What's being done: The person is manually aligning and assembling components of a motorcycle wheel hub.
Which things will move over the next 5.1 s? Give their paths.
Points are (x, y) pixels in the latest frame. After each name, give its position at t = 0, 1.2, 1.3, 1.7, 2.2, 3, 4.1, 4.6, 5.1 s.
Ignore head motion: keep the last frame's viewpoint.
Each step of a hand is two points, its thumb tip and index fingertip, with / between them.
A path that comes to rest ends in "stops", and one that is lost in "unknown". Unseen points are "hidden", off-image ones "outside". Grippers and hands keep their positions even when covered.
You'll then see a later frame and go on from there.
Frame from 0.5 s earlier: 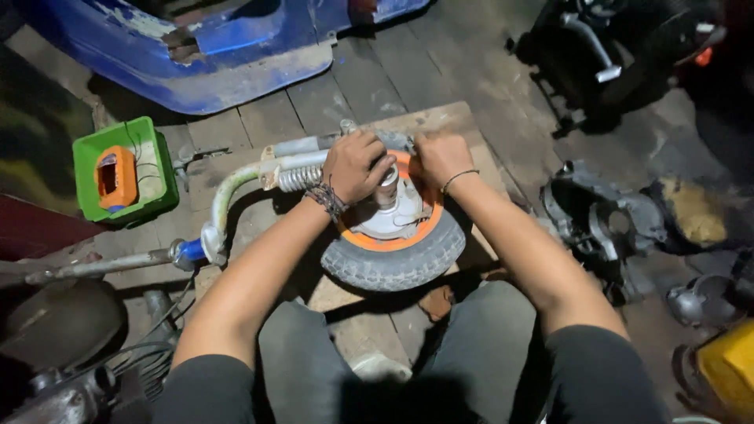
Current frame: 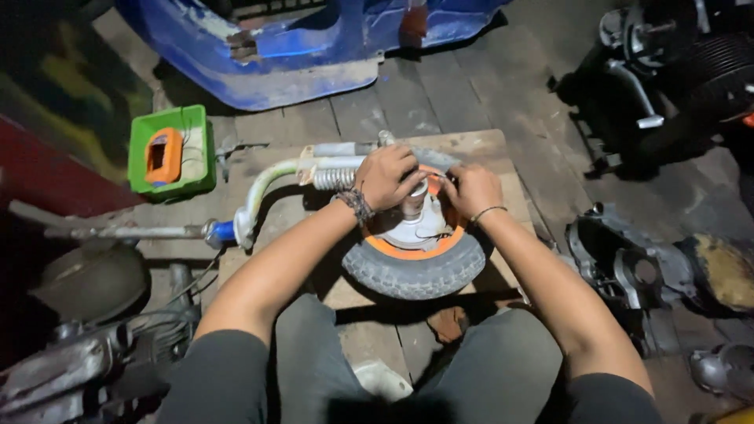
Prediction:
small metal wrench: (441, 174) (438, 168) (439, 169) (451, 154) (435, 179) (434, 169) (433, 175) (449, 158) (455, 166)
left hand: (426, 173)/(410, 174) (426, 175)/(411, 173) (426, 174)/(411, 172) (427, 172)/(412, 173) (433, 159)/(424, 152) (428, 153)/(419, 143) stops
right hand: (444, 183)/(451, 178) (443, 175)/(452, 171) (444, 176)/(453, 173) (457, 155)/(464, 151) (437, 190)/(442, 182) (439, 169)/(444, 166) (438, 192)/(445, 182) (456, 162)/(466, 161) (460, 179)/(461, 169)

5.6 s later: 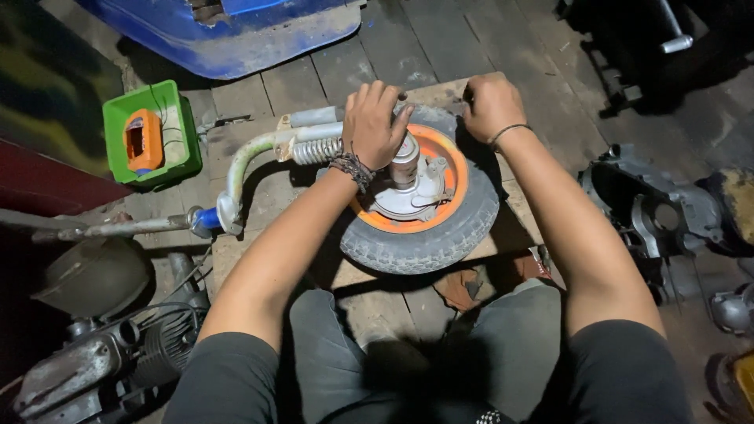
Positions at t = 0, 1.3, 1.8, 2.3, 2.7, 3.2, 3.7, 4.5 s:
small metal wrench: (459, 105) (443, 104) (445, 108) (444, 108) (456, 92) (435, 108) (439, 109) (431, 115)
right hand: (472, 104)/(475, 103) (450, 108)/(458, 101) (449, 118)/(452, 110) (451, 115)/(455, 109) (458, 99)/(458, 96) (442, 101)/(441, 102) (439, 113)/(440, 116) (438, 118)/(445, 117)

